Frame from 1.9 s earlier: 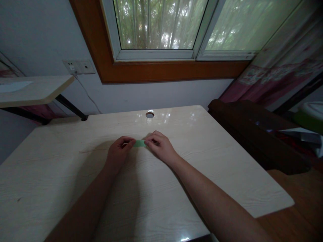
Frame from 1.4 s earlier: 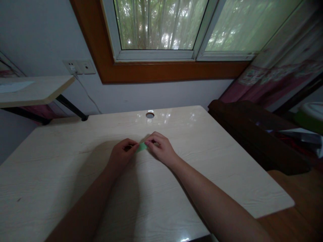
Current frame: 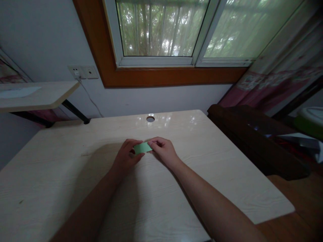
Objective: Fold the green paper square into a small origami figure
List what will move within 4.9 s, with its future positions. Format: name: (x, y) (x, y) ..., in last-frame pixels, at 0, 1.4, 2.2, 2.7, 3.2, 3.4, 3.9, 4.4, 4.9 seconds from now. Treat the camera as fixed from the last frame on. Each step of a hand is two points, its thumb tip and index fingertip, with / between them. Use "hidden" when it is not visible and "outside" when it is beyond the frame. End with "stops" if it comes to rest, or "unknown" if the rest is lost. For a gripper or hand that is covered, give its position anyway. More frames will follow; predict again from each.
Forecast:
left hand: (142, 153)/(143, 144) (140, 150)/(141, 143) (136, 147)/(134, 151) (135, 146)/(134, 145) (135, 146)/(133, 136) (134, 145)/(135, 138) (137, 154)/(139, 143) (139, 150)/(139, 145) (135, 145)/(133, 140)
right hand: (149, 143)/(148, 145) (147, 147)/(145, 149) (148, 146)/(149, 144) (148, 148)/(146, 137) (147, 151)/(142, 147) (145, 151)/(142, 148) (146, 147)/(148, 148) (146, 149)/(147, 133) (148, 145)/(149, 133)

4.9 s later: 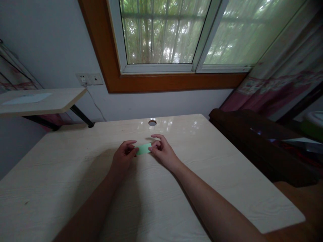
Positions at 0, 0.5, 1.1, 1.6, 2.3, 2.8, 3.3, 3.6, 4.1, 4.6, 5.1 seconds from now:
left hand: (138, 148)/(136, 143) (142, 153)/(144, 151) (141, 152)/(142, 151) (142, 153)/(142, 151) (141, 152)/(141, 152) (143, 153)/(142, 154) (140, 151)/(140, 152) (139, 150)/(139, 152) (137, 149)/(139, 150) (142, 151)/(142, 152) (141, 150)/(142, 151)
right hand: (150, 149)/(152, 137) (150, 148)/(150, 142) (151, 147)/(149, 148) (148, 152)/(146, 151) (148, 151)/(148, 149) (147, 153)/(145, 153) (152, 148)/(150, 148) (154, 147)/(152, 147) stops

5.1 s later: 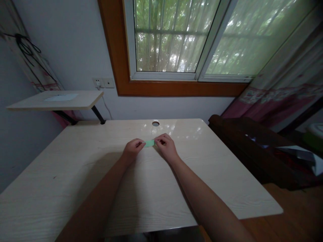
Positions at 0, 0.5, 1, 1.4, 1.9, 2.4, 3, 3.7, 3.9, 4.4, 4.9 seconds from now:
right hand: (156, 140)/(155, 141) (155, 141)/(154, 141) (156, 141)/(154, 141) (155, 141)/(154, 141) (155, 142)/(153, 142) (154, 142)/(153, 143) (154, 142)/(153, 143) (154, 143)/(153, 144) (153, 143)/(151, 144) stops

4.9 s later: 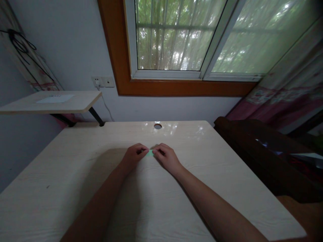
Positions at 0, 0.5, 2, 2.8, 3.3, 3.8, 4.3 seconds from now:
left hand: (148, 151)/(149, 153) (147, 152)/(148, 154) (149, 154)/(149, 156) (143, 149)/(143, 152) (140, 147)/(141, 150) (148, 153)/(148, 154) (150, 157)/(150, 157)
right hand: (155, 151)/(153, 153) (155, 151)/(154, 152) (155, 153)/(153, 153) (159, 148)/(157, 146) (160, 148)/(160, 151) (157, 151)/(157, 154) (157, 152)/(159, 148)

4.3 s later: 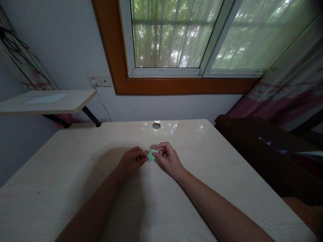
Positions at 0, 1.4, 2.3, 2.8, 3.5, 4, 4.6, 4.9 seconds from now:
left hand: (148, 159)/(148, 159) (146, 156)/(146, 153) (148, 158)/(148, 159) (146, 155)/(144, 157) (148, 160)/(149, 152) (148, 158)/(149, 154) (148, 158)/(147, 160) (146, 156)/(146, 158)
right hand: (155, 154)/(157, 149) (151, 158)/(148, 159) (155, 152)/(153, 155) (152, 155)/(150, 157) (153, 154)/(151, 156) (152, 155)/(151, 158) (152, 158)/(151, 160) (153, 155)/(152, 157)

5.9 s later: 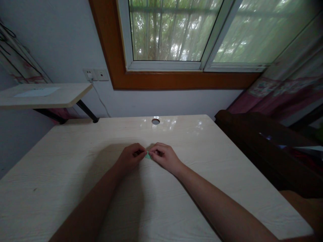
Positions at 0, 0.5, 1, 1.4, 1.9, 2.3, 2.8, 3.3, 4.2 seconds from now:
right hand: (150, 153)/(149, 155) (150, 153)/(149, 155) (155, 149)/(154, 150) (152, 150)/(150, 150) (153, 148)/(151, 149) (150, 153)/(149, 155) (151, 150)/(150, 153) (151, 151)/(149, 153) (153, 149)/(152, 151)

